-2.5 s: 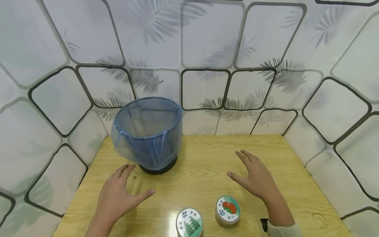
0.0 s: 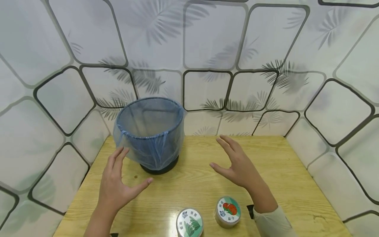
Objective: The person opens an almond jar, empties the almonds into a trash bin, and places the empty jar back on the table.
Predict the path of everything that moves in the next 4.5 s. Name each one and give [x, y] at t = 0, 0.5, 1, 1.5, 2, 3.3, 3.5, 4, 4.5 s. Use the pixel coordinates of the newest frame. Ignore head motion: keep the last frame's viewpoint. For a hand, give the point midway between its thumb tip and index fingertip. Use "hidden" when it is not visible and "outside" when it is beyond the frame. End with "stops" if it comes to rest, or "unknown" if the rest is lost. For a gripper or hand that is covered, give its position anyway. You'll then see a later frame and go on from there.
left hand: [140, 163] [138, 162] [140, 161] [140, 156] [143, 149] [138, 128] [139, 126] [146, 126] [147, 127]
right hand: [214, 152] [210, 144] [195, 144] [188, 139] [181, 138] [160, 124] [158, 121] [156, 123] [155, 125]

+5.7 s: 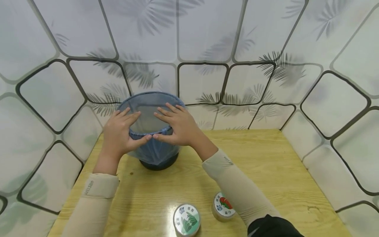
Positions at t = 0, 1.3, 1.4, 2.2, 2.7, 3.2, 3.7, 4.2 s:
trash bin with blue liner bag: [152, 130] [179, 132] [183, 132] [198, 132] [204, 132] stops
left hand: [146, 124] [176, 124] [180, 125] [198, 126] [205, 126] [208, 126] stops
right hand: [155, 124] [183, 124] [188, 125] [206, 125] [213, 125] stops

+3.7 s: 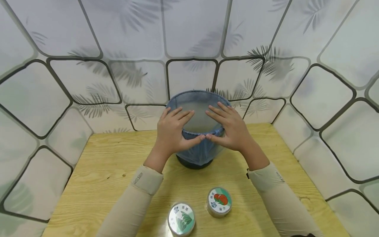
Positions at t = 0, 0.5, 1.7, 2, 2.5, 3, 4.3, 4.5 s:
left hand: [198, 123] [198, 123] [198, 123] [198, 123] [195, 123] [189, 125] [181, 148] [181, 150]

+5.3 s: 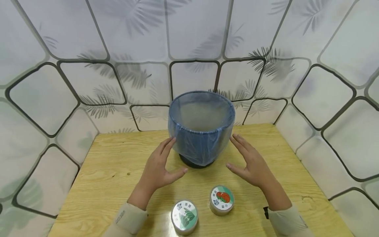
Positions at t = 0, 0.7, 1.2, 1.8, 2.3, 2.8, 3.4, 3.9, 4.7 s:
left hand: [181, 153] [181, 157] [185, 161] [191, 166] [195, 170] [201, 174] [208, 178] [210, 179] [213, 181]
right hand: [229, 151] [230, 157] [229, 159] [227, 162] [228, 164] [230, 168] [231, 176] [231, 181] [228, 189]

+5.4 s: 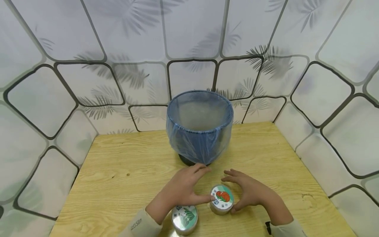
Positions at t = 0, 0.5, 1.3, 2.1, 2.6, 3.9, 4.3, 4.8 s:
left hand: [213, 182] [216, 184] [218, 193] [219, 200] stops
right hand: [225, 193] [225, 197] [224, 200] [222, 201] [222, 199] [220, 198] stops

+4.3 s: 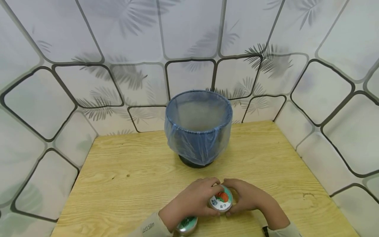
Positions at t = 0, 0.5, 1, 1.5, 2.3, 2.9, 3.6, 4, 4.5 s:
almond jar with tomato-picture lid: [221, 199] [219, 199] [217, 197] [216, 196] [214, 196] [213, 192] [212, 185] [212, 183] [212, 181]
left hand: [223, 202] [221, 200] [219, 195] [217, 193] [217, 193] [215, 191] [211, 184] [208, 182] [208, 179]
right hand: [221, 199] [219, 200] [217, 197] [215, 194] [214, 195] [214, 190] [212, 185] [211, 183] [210, 181]

